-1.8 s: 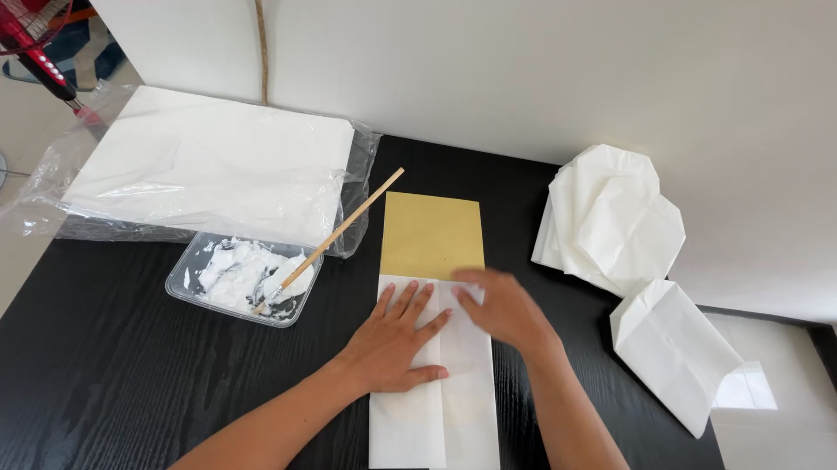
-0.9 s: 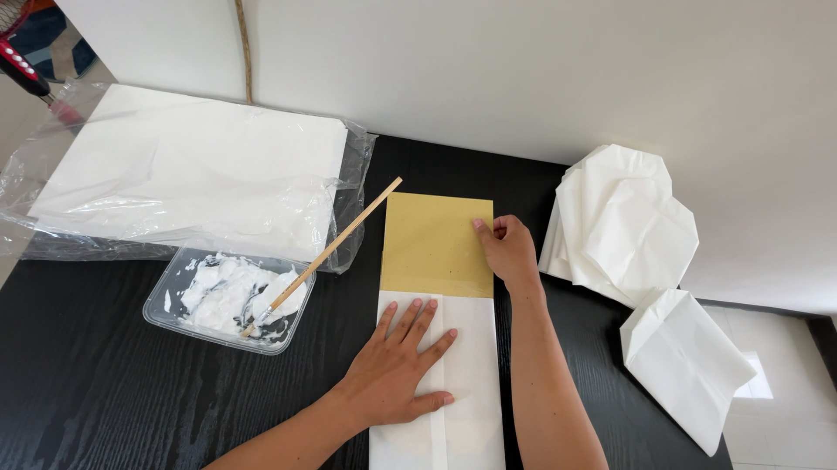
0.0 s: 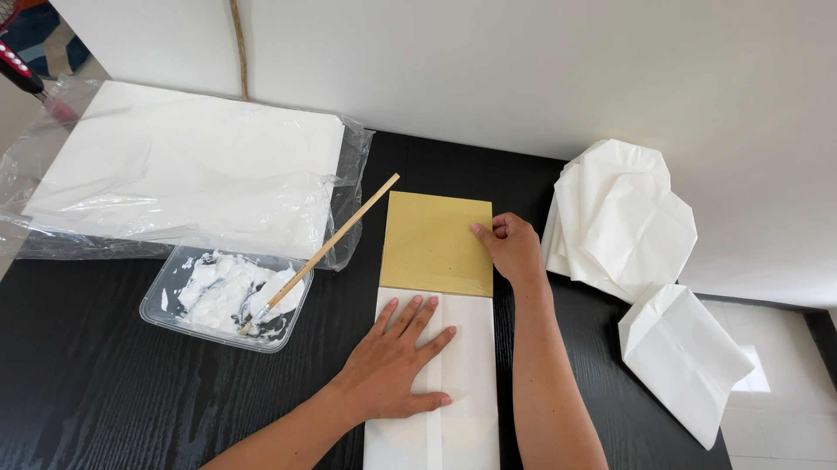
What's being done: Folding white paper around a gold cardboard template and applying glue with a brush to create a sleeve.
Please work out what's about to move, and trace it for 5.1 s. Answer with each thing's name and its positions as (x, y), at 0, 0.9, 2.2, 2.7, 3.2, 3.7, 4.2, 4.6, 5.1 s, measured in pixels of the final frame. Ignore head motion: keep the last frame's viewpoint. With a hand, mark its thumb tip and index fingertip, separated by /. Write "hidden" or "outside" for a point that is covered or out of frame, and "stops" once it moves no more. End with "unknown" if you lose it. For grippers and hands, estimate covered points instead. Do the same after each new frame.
gold cardboard template: (437, 244) (435, 247) (435, 249) (435, 249) (437, 251) (436, 262) (444, 277) (446, 296) (426, 332)
left hand: (451, 397)/(456, 327) (448, 401)/(452, 331) (449, 399)/(452, 330) (421, 376)/(408, 321) (422, 414)/(408, 331) (417, 461)/(408, 352) outside/(419, 378) (417, 393)/(418, 352) (435, 364)/(433, 313)
right hand: (473, 225)/(487, 232) (474, 230)/(482, 235) (484, 374)/(472, 333) (475, 371)/(469, 332) (465, 382)/(462, 342) (455, 398)/(461, 376) (437, 438)/(467, 375) (458, 422)/(466, 375) outside/(483, 410)

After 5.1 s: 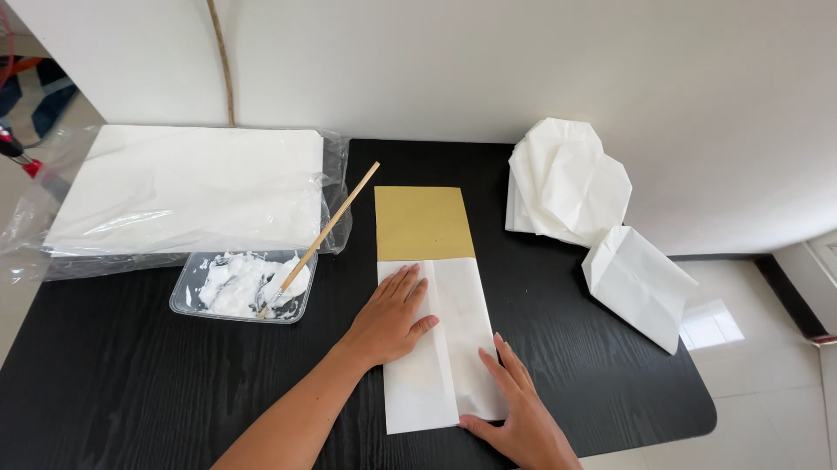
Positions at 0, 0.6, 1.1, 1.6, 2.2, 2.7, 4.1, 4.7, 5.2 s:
gold cardboard template: (422, 225) (422, 225) (422, 225) (422, 225) (438, 253) (429, 254) stops
wooden glue brush: (320, 238) (320, 238) (320, 238) (320, 238) (320, 238) (320, 238) (312, 221) (336, 223) (577, 250)
left hand: (434, 318)/(426, 279) (430, 317)/(421, 274) (433, 319)/(427, 275) (435, 321)/(429, 277) (442, 331)/(427, 288) (444, 338)/(422, 288) (453, 332)/(436, 282) stops
right hand: (461, 420)/(482, 349) (506, 403)/(501, 353) (497, 397)/(484, 370) (573, 353)/(541, 328) (545, 276)/(479, 296) (507, 337)/(524, 314) (304, 200)/(300, 216) (344, 188)/(343, 207) (645, 224)/(618, 237)

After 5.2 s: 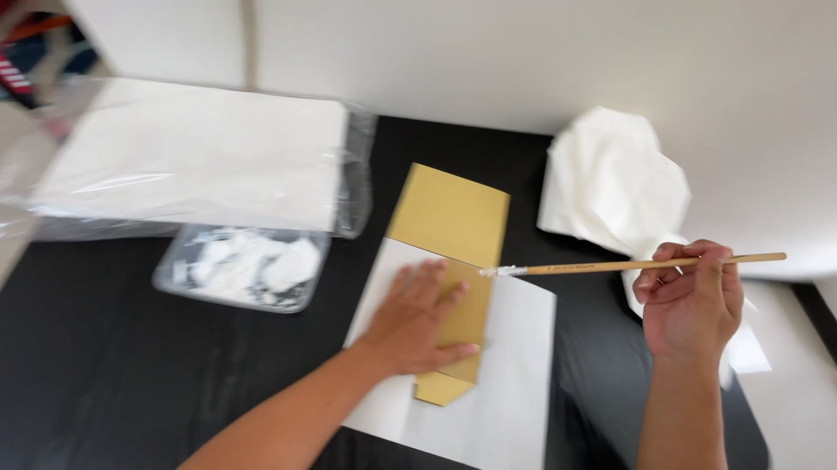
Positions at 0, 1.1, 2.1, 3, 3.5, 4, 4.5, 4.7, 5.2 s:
white paper sheet: (451, 362) (466, 371) (474, 361) (477, 358) (478, 359) (479, 357) (479, 357) (480, 358) (473, 362)
wooden glue brush: (633, 265) (695, 318) (707, 330) (697, 331) (693, 328) (694, 330) (690, 334) (687, 329) (743, 367)
left hand: (474, 348)/(464, 285) (505, 284)/(491, 267) (537, 296)/(545, 289) (541, 290)/(543, 288) (544, 289)/(544, 291) (543, 287)/(542, 291) (542, 286)/(541, 291) (542, 286)/(541, 292) (535, 289)/(538, 294)
right hand: (724, 243)/(688, 255) (797, 329)/(772, 318) (806, 335)/(773, 326) (790, 341)/(764, 328) (784, 340)/(755, 332) (785, 341)/(753, 332) (778, 337)/(744, 330) (771, 334)/(737, 328) (795, 385)/(779, 362)

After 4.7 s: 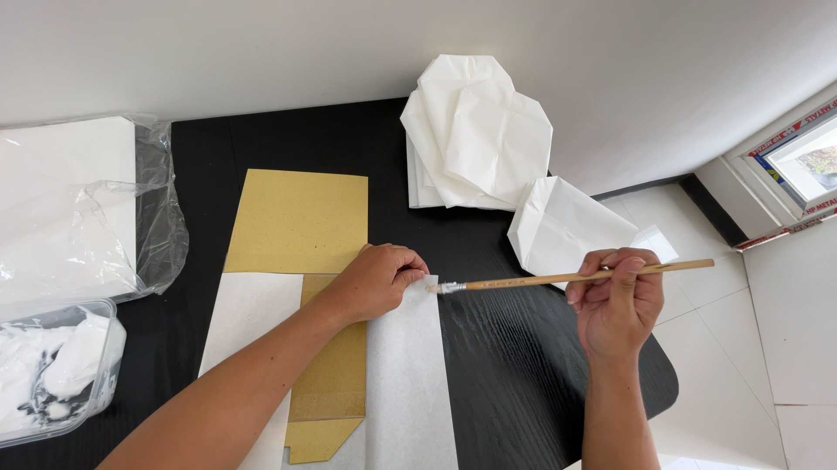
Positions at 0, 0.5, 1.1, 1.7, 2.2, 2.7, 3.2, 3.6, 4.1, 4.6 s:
wooden glue brush: (572, 277) (622, 311) (535, 398) (529, 415) (523, 448) (533, 432) (524, 459) (525, 444) outside outside
right hand: (645, 261)/(615, 262) (671, 318)/(653, 296) (547, 422)/(527, 405) (533, 436)/(514, 425) outside/(514, 467) outside/(546, 446) outside outside/(522, 455) outside outside

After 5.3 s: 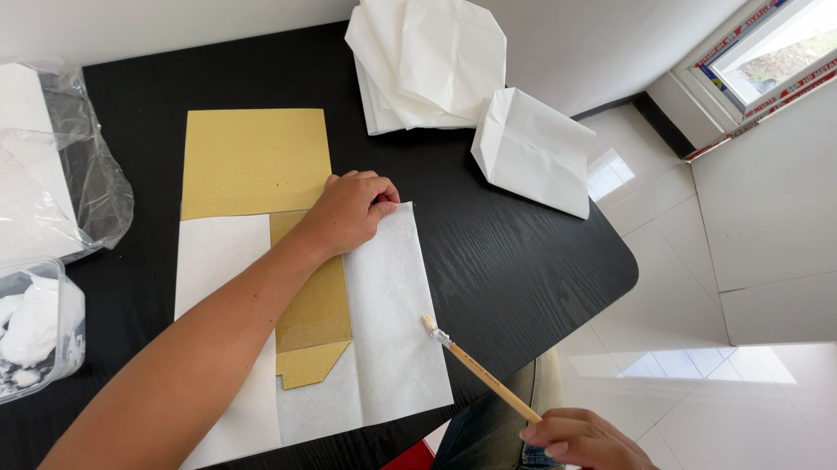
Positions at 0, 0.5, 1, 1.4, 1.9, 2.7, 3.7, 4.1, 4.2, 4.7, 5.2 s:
wooden glue brush: (523, 410) (529, 446) (576, 425) (559, 415) (555, 466) (575, 468) (598, 384) (558, 399) (551, 412) (577, 380) (569, 415)
right hand: outside/(540, 447) outside outside/(620, 454) (588, 453)/(575, 441) outside outside (592, 400)/(578, 382) (593, 432)/(578, 422) (583, 457)/(579, 443) (591, 406)/(578, 391) (621, 454)/(613, 445)

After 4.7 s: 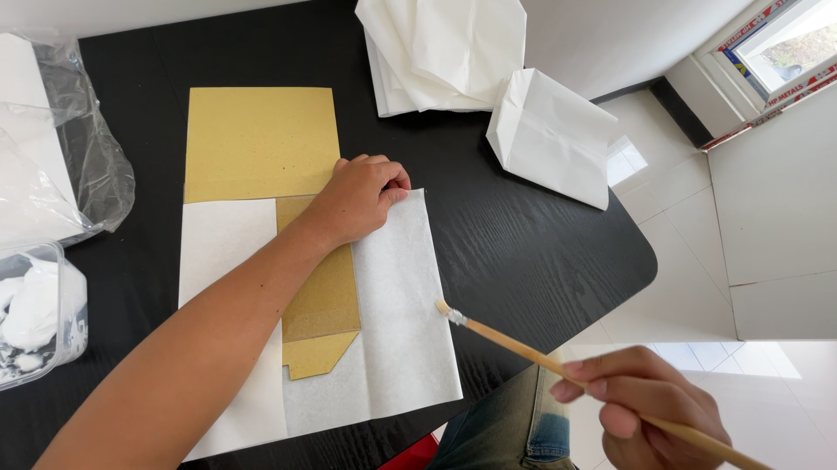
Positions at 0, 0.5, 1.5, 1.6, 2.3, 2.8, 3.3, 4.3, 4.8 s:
wooden glue brush: (598, 385) (585, 419) (598, 337) (571, 316) (532, 270) (564, 334) (574, 367) (523, 456) (575, 440)
right hand: (613, 414)/(597, 396) (641, 463)/(632, 453) (590, 355)/(573, 334) (561, 332)/(548, 313) (521, 281)/(515, 273) (549, 353)/(539, 334) (561, 390)/(550, 363) outside/(564, 466) outside/(593, 466)

